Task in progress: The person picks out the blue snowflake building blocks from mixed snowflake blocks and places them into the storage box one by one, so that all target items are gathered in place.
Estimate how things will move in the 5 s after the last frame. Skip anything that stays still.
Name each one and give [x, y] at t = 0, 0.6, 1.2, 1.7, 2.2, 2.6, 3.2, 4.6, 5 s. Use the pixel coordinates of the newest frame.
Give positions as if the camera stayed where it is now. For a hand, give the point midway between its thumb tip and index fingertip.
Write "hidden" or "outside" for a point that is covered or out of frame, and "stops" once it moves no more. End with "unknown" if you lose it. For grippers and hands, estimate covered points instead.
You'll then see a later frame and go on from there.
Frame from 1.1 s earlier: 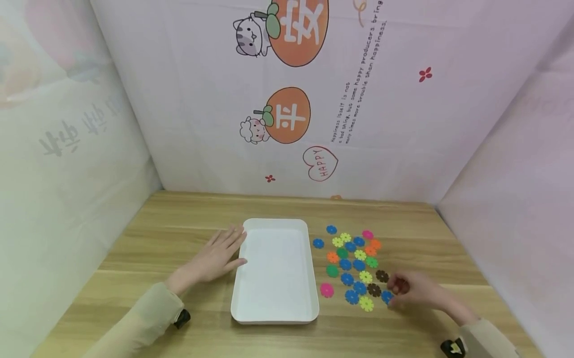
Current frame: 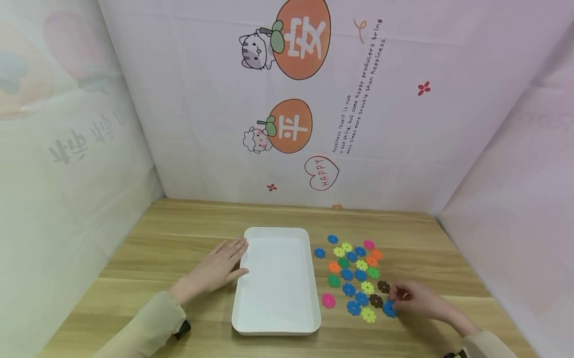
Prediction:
blue snowflake block: [390, 309] [368, 286] [330, 279] [301, 287] [276, 297] [264, 304] [259, 306] stops
right hand: [398, 305] [377, 282] [339, 275] [311, 283] [286, 293] [275, 299] [269, 301] [352, 283] [368, 292]

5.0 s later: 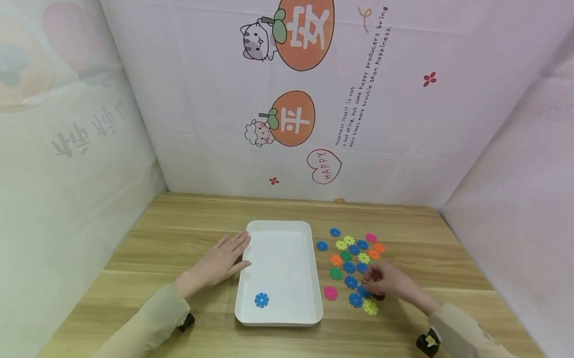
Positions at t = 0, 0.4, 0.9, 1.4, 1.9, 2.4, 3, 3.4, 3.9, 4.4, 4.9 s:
blue snowflake block: [363, 291] [363, 291] [363, 290] [364, 290] [367, 290] [351, 277] [313, 262] [289, 269] [270, 278] [263, 284] [264, 286]
right hand: [370, 286] [371, 290] [371, 292] [372, 292] [375, 288] [358, 270] [321, 257] [297, 265] [277, 273] [269, 279] [271, 280]

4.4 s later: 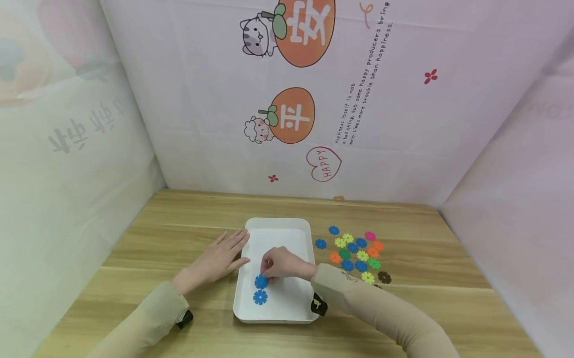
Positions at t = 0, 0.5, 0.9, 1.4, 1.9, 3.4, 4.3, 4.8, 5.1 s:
blue snowflake block: [354, 298] [354, 298] [354, 298] [354, 298] [354, 298] [354, 298] [354, 296] [352, 288] [338, 273]
right hand: [268, 277] [270, 278] [269, 276] [268, 277] [266, 276] [353, 283] [362, 297] [359, 282] [346, 270]

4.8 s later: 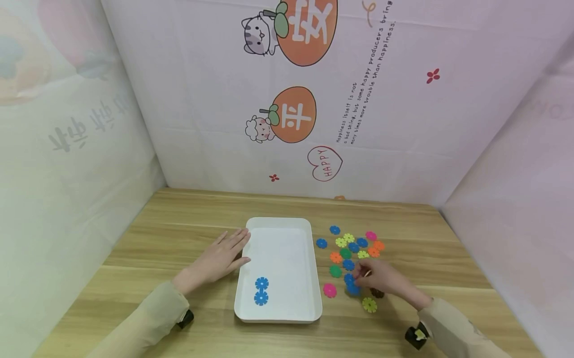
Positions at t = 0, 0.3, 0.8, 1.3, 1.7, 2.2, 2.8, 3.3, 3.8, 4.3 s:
blue snowflake block: [353, 288] [339, 273] [303, 263] [275, 264] [265, 268] stops
right hand: [360, 282] [347, 270] [312, 258] [282, 259] [272, 263] [270, 264] [272, 263] [297, 250] [338, 263] [358, 278]

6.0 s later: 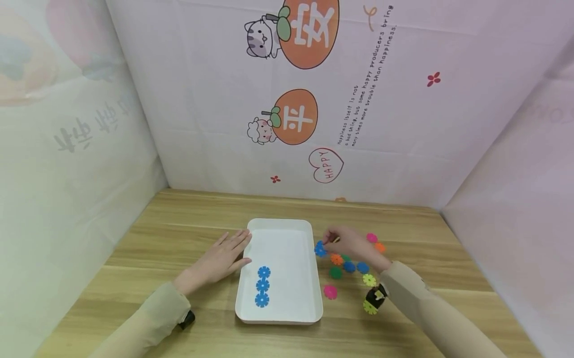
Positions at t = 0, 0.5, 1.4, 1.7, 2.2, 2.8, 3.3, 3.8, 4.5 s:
blue snowflake block: [321, 250] [290, 253] [265, 258] stops
right hand: [330, 246] [298, 249] [274, 254] [274, 256] [275, 254] [315, 248] [358, 257] [372, 269] [371, 269]

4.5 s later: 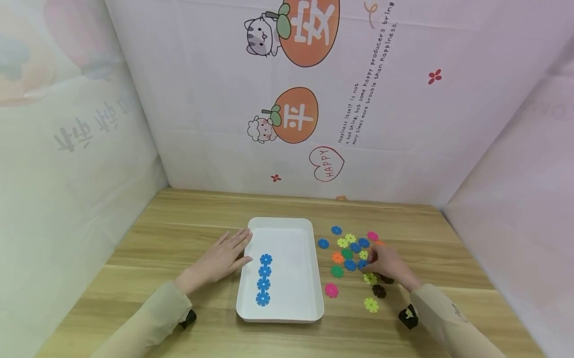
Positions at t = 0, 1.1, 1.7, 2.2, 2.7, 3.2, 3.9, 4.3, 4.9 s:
blue snowflake block: [363, 265] [309, 239] [277, 246] [267, 247] stops
right hand: [372, 268] [319, 236] [286, 243] [277, 244] [277, 245] [293, 240] [352, 238] [374, 241] [371, 245]

